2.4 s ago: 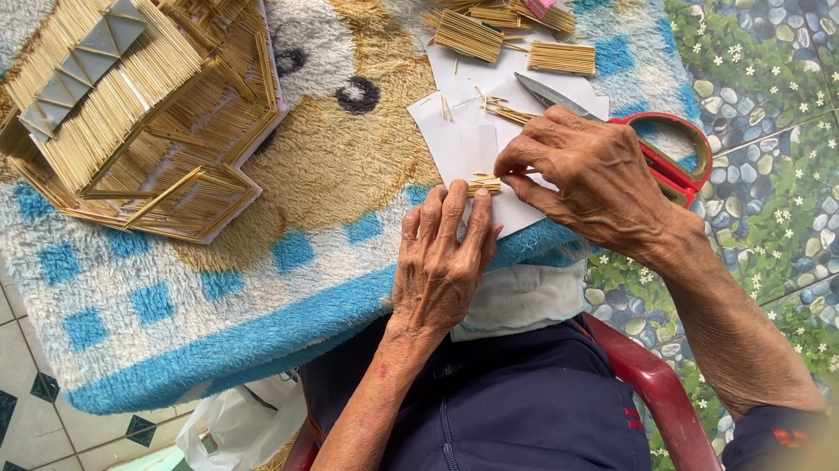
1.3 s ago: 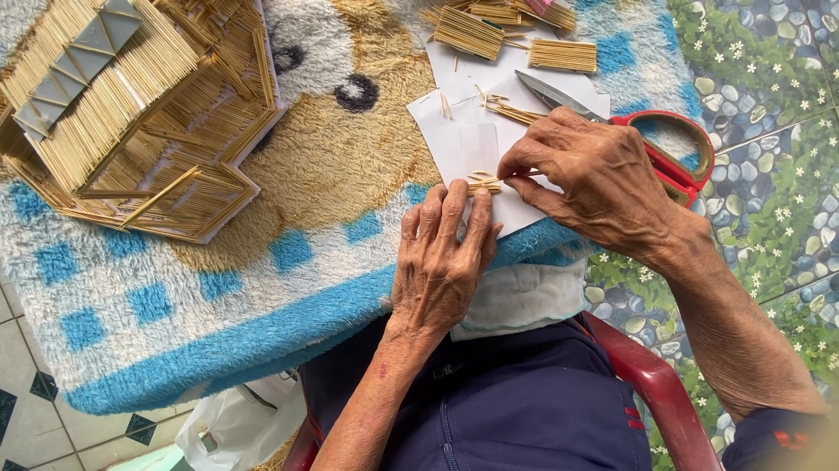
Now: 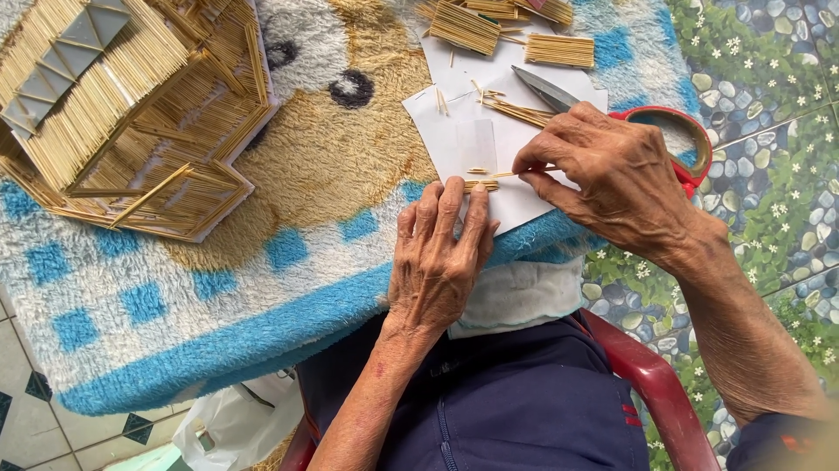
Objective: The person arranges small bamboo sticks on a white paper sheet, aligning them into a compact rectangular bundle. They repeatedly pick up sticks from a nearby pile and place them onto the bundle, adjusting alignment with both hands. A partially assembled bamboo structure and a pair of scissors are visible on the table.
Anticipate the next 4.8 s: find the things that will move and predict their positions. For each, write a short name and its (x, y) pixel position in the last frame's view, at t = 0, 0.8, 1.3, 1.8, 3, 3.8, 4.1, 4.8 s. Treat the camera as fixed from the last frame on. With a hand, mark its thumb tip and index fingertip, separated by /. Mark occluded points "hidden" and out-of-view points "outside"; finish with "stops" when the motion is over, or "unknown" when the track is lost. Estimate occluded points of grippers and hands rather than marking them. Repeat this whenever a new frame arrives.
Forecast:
long bamboo toothpick: (527, 171) (518, 166) (518, 168) (538, 168) (522, 155) (521, 157) (570, 166) (538, 148)
short bamboo stick piece: (478, 170) (479, 170) (481, 169) (478, 169) (480, 162) (479, 152) stops
left hand: (492, 218)/(478, 192) (493, 218)/(478, 192) (493, 217)/(478, 191) (493, 218)/(478, 192) (491, 216)/(477, 190) (490, 217)/(477, 192) (501, 217)/(479, 190) (497, 208)/(475, 170)
right hand: (522, 163)/(524, 169) (507, 161)/(507, 161) (507, 161)/(509, 165) (532, 160)/(531, 163) (512, 146)/(519, 149) (522, 154)/(520, 151) (572, 172)/(559, 164) (524, 149)/(530, 141)

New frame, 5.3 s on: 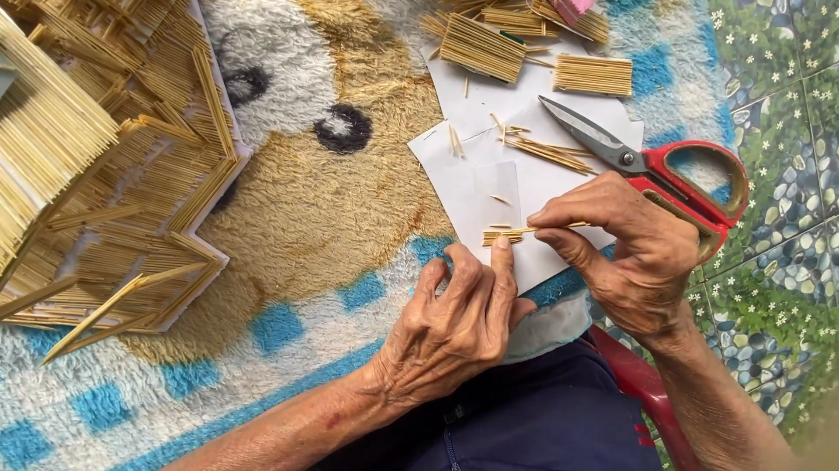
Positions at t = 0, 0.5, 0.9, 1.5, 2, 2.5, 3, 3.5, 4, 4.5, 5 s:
long bamboo toothpick: (548, 228) (535, 229) (523, 228) (529, 229) (546, 218) (547, 228) (553, 223) (564, 207) (556, 211) (553, 219) (550, 206)
left hand: (536, 298)/(499, 237) (529, 297)/(504, 239) (528, 296)/(498, 244) (530, 298)/(503, 247) (539, 302)/(509, 247) (545, 304)/(513, 252) (543, 304)/(511, 253) stops
right hand: (541, 229)/(542, 218) (524, 233)/(528, 219) (511, 228)/(517, 219) (508, 226)/(515, 217) (528, 216)/(535, 206) (520, 229)/(528, 223) (527, 221)/(536, 212) (553, 197)/(552, 193) (541, 197)/(543, 197) (534, 208)/(533, 208) (537, 196)/(542, 193)

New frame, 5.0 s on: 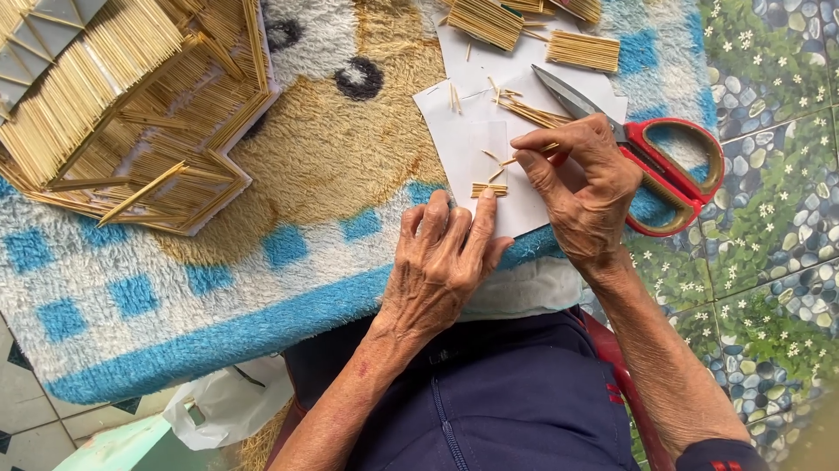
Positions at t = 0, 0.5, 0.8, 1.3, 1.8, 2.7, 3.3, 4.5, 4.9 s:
right hand: (518, 145)/(521, 141) (518, 147)/(518, 145) (508, 158)/(511, 154) (520, 149)/(523, 145) (512, 158)/(514, 157) stops

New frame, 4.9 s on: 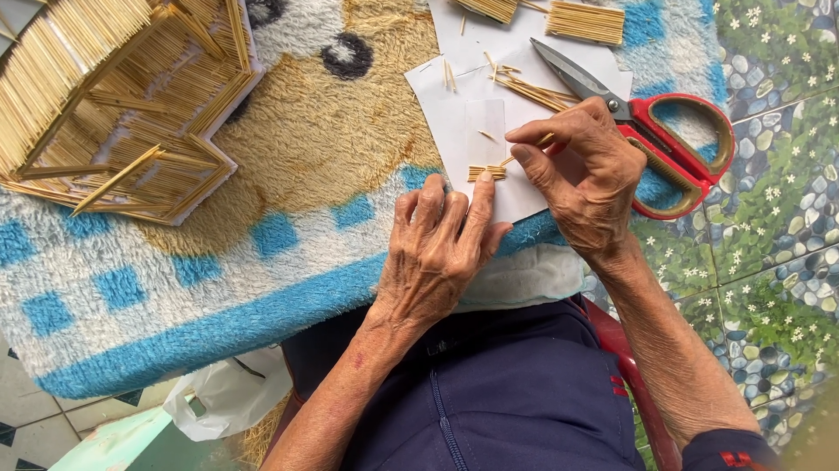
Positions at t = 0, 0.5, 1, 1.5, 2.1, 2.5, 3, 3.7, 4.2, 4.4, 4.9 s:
long bamboo toothpick: (526, 150) (527, 154) (544, 138) (578, 83) stops
left hand: (509, 220)/(483, 178) (509, 221)/(484, 180) (508, 220)/(486, 181) (509, 221)/(485, 180) (505, 222)/(482, 178) (506, 220)/(483, 179) (505, 220)/(482, 176) (491, 211)/(488, 176) (469, 181)/(484, 167) (477, 176)/(485, 166) (485, 171)/(486, 174)
right hand: (514, 139)/(519, 136) (510, 146)/(516, 141) (535, 131)/(532, 125) (522, 164)/(511, 153) (497, 169)/(493, 171) (511, 178)/(499, 165) (507, 187)/(495, 168) (507, 188)/(498, 167) (512, 191)/(500, 166) stops

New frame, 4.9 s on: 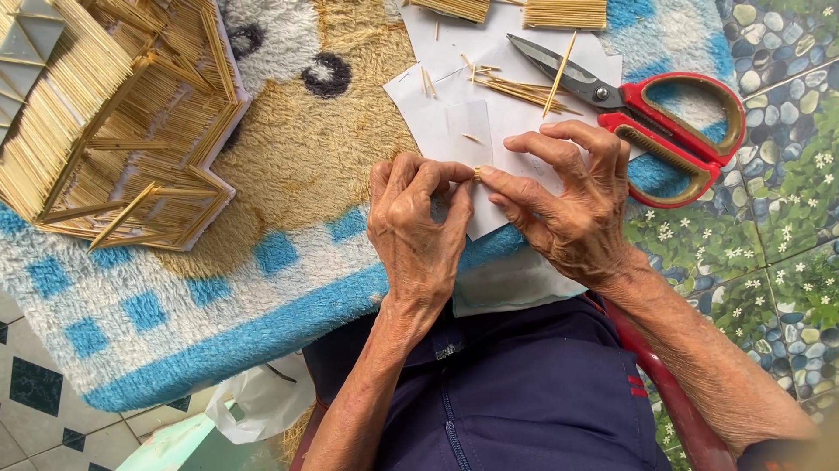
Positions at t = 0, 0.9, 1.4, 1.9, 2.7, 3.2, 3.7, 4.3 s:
left hand: (465, 176)/(465, 179) (453, 187)/(452, 181) stops

